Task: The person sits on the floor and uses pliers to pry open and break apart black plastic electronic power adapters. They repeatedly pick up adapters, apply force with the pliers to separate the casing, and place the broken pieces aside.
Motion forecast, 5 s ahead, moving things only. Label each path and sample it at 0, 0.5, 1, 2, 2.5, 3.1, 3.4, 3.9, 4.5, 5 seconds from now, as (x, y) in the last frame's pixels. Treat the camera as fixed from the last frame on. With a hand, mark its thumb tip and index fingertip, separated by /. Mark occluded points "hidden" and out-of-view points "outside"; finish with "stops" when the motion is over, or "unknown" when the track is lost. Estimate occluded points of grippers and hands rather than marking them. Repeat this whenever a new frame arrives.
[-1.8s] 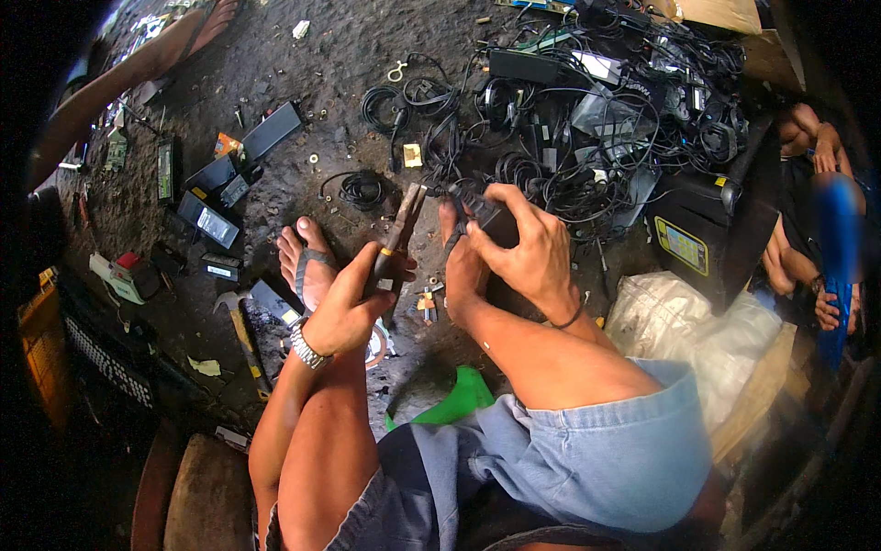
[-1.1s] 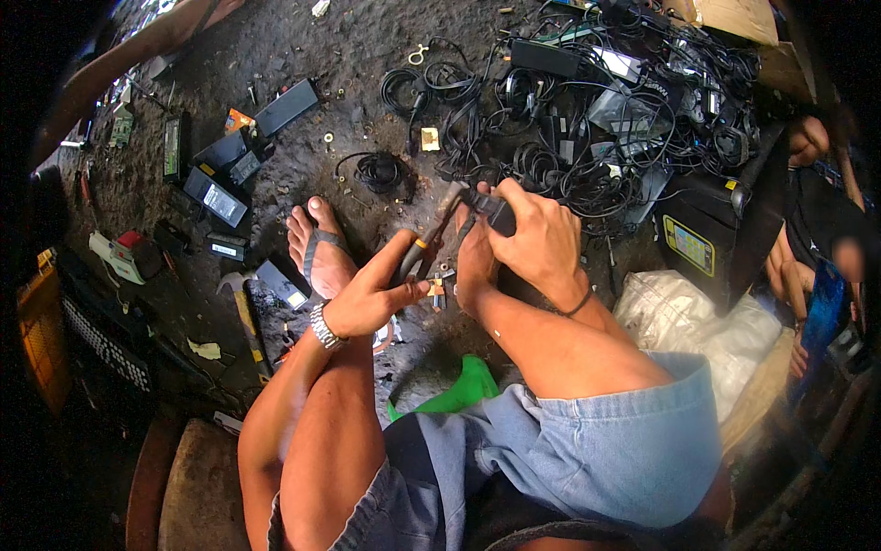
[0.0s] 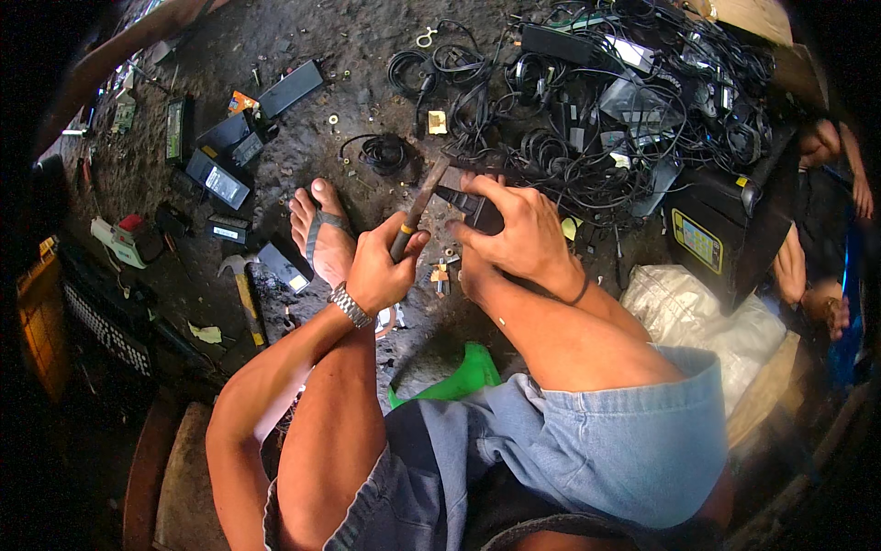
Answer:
pliers with black and yellow handles: (414, 216) (425, 235) (500, 206) (486, 180) (464, 217) (445, 251) (437, 255) (459, 219) (453, 219) (413, 215)
black power adapter with yellow label: (480, 212) (635, 164) (601, 175) (533, 209) (301, 245) (206, 245) stops
bundled black cable: (469, 131) (538, 150) (496, 144) (483, 135) (483, 135) (474, 136) (525, 143) (524, 155) (515, 152) (510, 123)
left hand: (426, 235)/(414, 240) (420, 268)/(422, 231) (508, 253)/(510, 235) (487, 211)/(480, 198) (433, 281)/(435, 260) (432, 270)/(426, 240) (424, 266)/(418, 240) (436, 266)/(448, 241) (415, 273)/(433, 229) (394, 253)/(400, 229)
right hand: (459, 225)/(473, 188) (678, 146)/(666, 143) (645, 166)/(636, 162) (532, 202)/(556, 177) (327, 271)/(314, 193) (479, 155)/(485, 132) (537, 150)/(553, 147) (557, 181)/(552, 205) (535, 183)/(503, 198) (517, 185)/(523, 154)

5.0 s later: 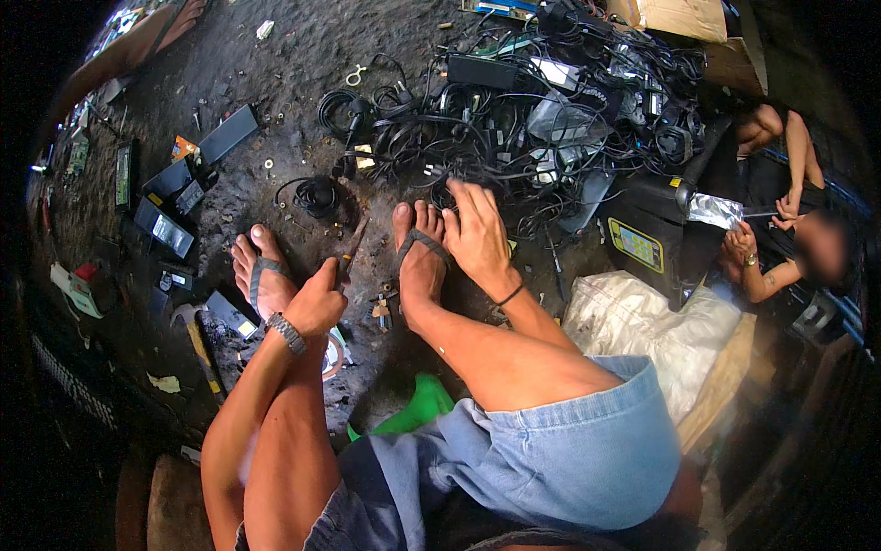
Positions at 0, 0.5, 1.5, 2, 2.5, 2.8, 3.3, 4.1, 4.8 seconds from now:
pliers with black and yellow handles: (348, 255) (346, 253) (347, 248) (344, 256) (336, 247) (354, 254) (356, 250) (373, 254) (372, 260)
black power adapter with yellow label: (480, 72) (480, 72) (480, 72) (346, 100) (417, 206) (416, 205) (419, 211) (427, 235) (339, 187)
bundled black cable: (434, 154) (416, 122) hidden hidden hidden hidden hidden hidden hidden
coiled black cable: (341, 113) (341, 113) (341, 113) (341, 113) (342, 134) (343, 135) (344, 139) (352, 153) (352, 153)
left hand: (333, 294)/(337, 270) (332, 292)/(337, 272) (334, 290)/(332, 276) (341, 297)/(342, 277) (331, 308)/(339, 256) (345, 306)/(355, 257) (354, 297)/(362, 259) (366, 285)/(360, 275) (368, 288)/(368, 274)
right hand: (445, 215)/(448, 184) (459, 138)/(471, 109) (488, 181)/(490, 174) (352, 117)/(362, 84) (402, 221)/(418, 177) (399, 221)/(415, 181) (402, 229)/(418, 188) (406, 249)/(408, 215) (311, 220)/(321, 180)

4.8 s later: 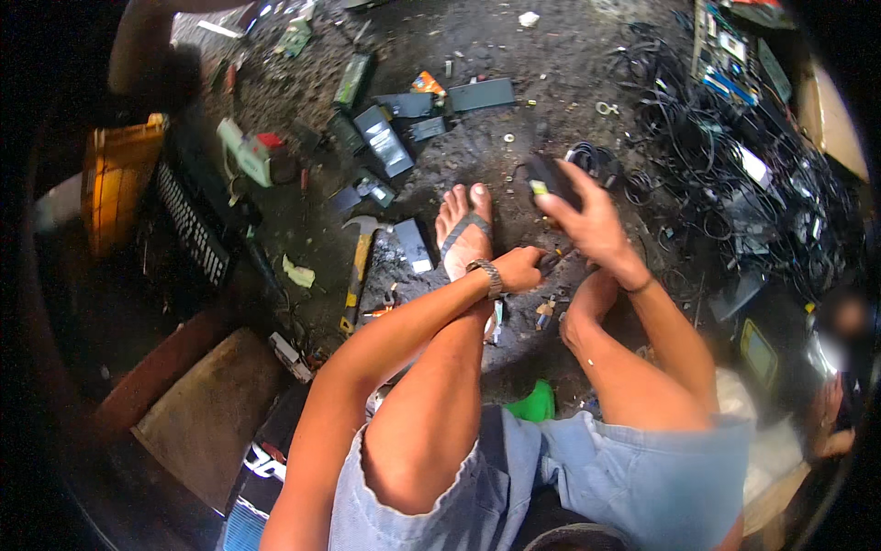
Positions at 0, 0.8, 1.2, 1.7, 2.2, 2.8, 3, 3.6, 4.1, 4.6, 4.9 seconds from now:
pliers with black and yellow handles: (553, 259) (540, 248) (541, 251) (533, 244) (536, 243) (559, 248) (548, 250) (553, 257) (549, 251) (538, 245) (580, 253)
black power adapter with yellow label: (553, 183) (342, 203) stops
long black power adapter with white label: hidden (673, 232) (677, 273) (661, 270) (647, 263) (626, 268) (624, 278) (619, 281) (617, 266) (699, 234) (700, 201)
bundled black cable: hidden hidden (655, 199) (633, 184) (629, 183) (622, 200) (611, 205) (594, 211) (572, 167) (542, 163) (542, 163)
left hand: (541, 282)/(544, 270) (529, 276)/(534, 267) (528, 278)/(533, 251) (516, 282)/(529, 258) (520, 277)/(536, 260) (532, 293)/(562, 259) (522, 299)/(554, 263) (544, 289)/(546, 272) (547, 274)/(523, 267) (529, 276)/(534, 243) (565, 295)/(580, 262)
right hand: (540, 200)/(550, 171) (666, 231)/(690, 229) (670, 297)/(688, 295) (661, 304)/(682, 277) (643, 251)/(662, 246) (613, 273)/(625, 233) (614, 287)/(623, 243) (611, 292)/(616, 252) (613, 273)/(618, 236) (726, 201)/(726, 195) (668, 184)/(705, 176)

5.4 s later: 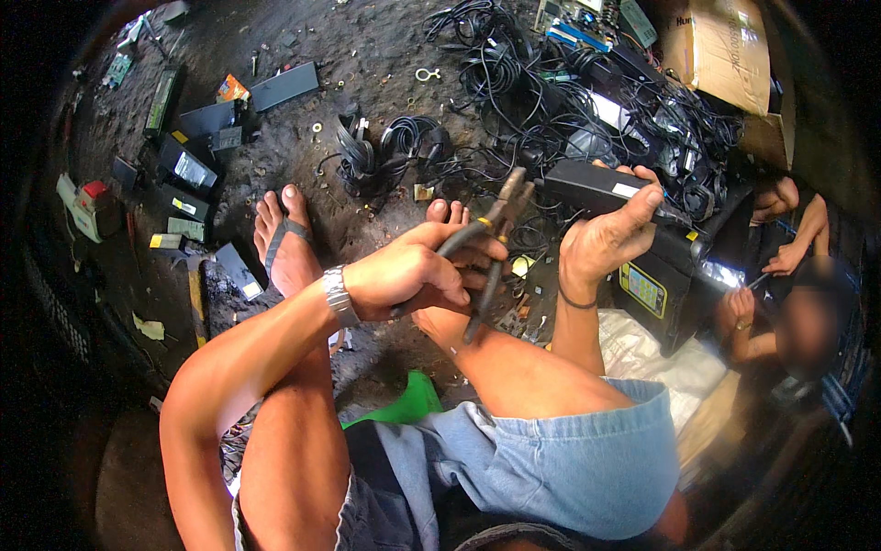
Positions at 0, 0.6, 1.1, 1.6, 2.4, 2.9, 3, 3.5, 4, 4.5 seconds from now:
pliers with black and yellow handles: (491, 225) (515, 234) (502, 243) (395, 252) (376, 257) stops
long black power adapter with white label: (599, 190) (606, 210) (598, 220) (506, 201) (143, 212) stops
rounded black plug adapter: hidden hidden hidden hidden hidden hidden hidden (552, 166) (598, 161) (550, 158)
left hand: (457, 297)/(502, 251) (469, 309)/(522, 265) (495, 286)/(488, 258) (379, 289)/(380, 256) (363, 282)/(368, 258) (362, 283)/(367, 259) (364, 281)/(369, 258) (361, 277)/(370, 251) (359, 272)/(366, 252) (354, 273)/(363, 250)
right hand: (662, 193)/(635, 168) (686, 224)/(643, 189) (673, 233)/(636, 196) (570, 163)/(522, 169) (478, 115)/(479, 107) (518, 180)/(551, 163) (525, 179)/(554, 164) (587, 157)/(590, 166) (589, 164)/(618, 159) (559, 128)/(571, 136)

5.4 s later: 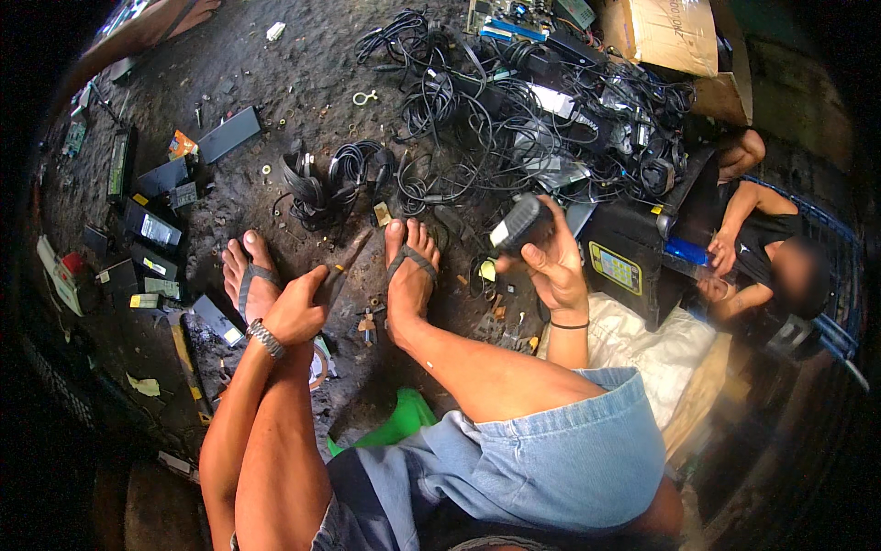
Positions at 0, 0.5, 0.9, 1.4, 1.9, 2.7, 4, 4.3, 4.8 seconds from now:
pliers with black and yellow handles: (339, 269) (398, 241) (419, 258) (423, 257) (403, 258) (370, 242) (341, 277) (332, 282) (377, 269)
rounded black plug adapter: (520, 225) (527, 198) (507, 217) (495, 234) (468, 238) (450, 216) hidden hidden hidden
wide black power adapter with yellow tag: hidden hidden hidden hidden hidden hidden (586, 144) (634, 184) (524, 204)
left hand: (320, 302)/(326, 279) (373, 311)/(391, 255) (393, 338)/(420, 289) (390, 336)/(417, 269) (404, 311)/(397, 270) (376, 287)/(370, 272) (328, 307)/(329, 277) (316, 308)/(319, 286) (359, 337)/(378, 281)
right hand: (520, 245)/(527, 197) (535, 211)/(554, 181) (509, 232)/(537, 207) (502, 240)/(507, 219) (462, 249)/(487, 222) (447, 221)/(448, 201) (558, 155)/(584, 155) (594, 175)/(609, 171) (514, 208)/(505, 197)

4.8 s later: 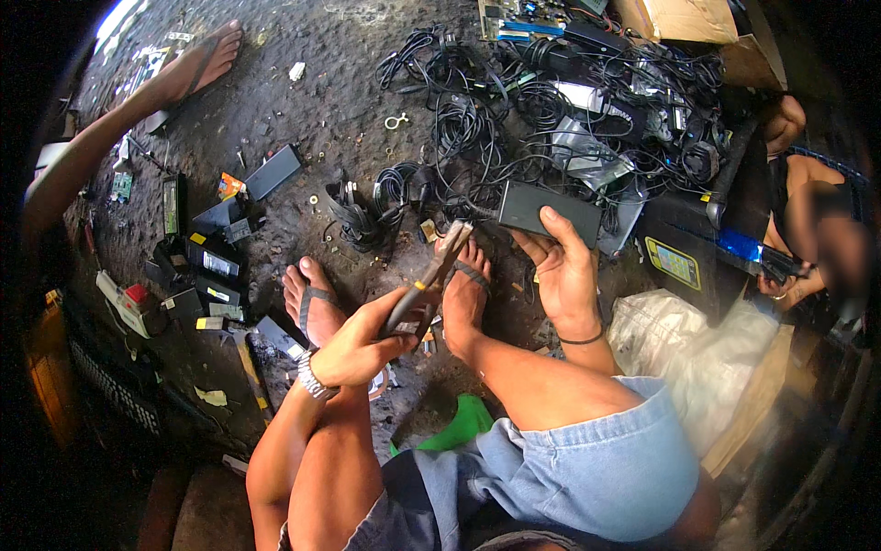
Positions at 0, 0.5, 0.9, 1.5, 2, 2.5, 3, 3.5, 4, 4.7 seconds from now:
pliers with black and yellow handles: (424, 285) (428, 266) (423, 275) (405, 310) (392, 310) (381, 310) (384, 305) (393, 305) (394, 306) (369, 335)
wide black power adapter with yellow tag: (549, 215) (504, 236) (492, 246) (454, 239) (267, 278) (164, 308) stops
black power adapter wrapped in cord: hidden hidden hidden hidden hidden (701, 163) (701, 163) (703, 157) (473, 156) (376, 308)
left hand: (409, 349)/(427, 296) (419, 341)/(436, 273) (435, 325)/(433, 299) (404, 335)/(393, 314) (380, 338)/(378, 304) (376, 327)/(374, 314) (375, 328)/(375, 319) (383, 327)/(381, 318) (388, 327)/(382, 310) (367, 248)/(353, 243)
right hand: (551, 215)/(542, 205) (501, 239)/(499, 223) (491, 248)/(493, 235) (451, 245)/(455, 237) (287, 312)/(310, 284) (517, 226)/(519, 223) (695, 177)/(715, 179) (680, 162)/(713, 168) (469, 202)/(504, 135) (394, 347)/(360, 279)

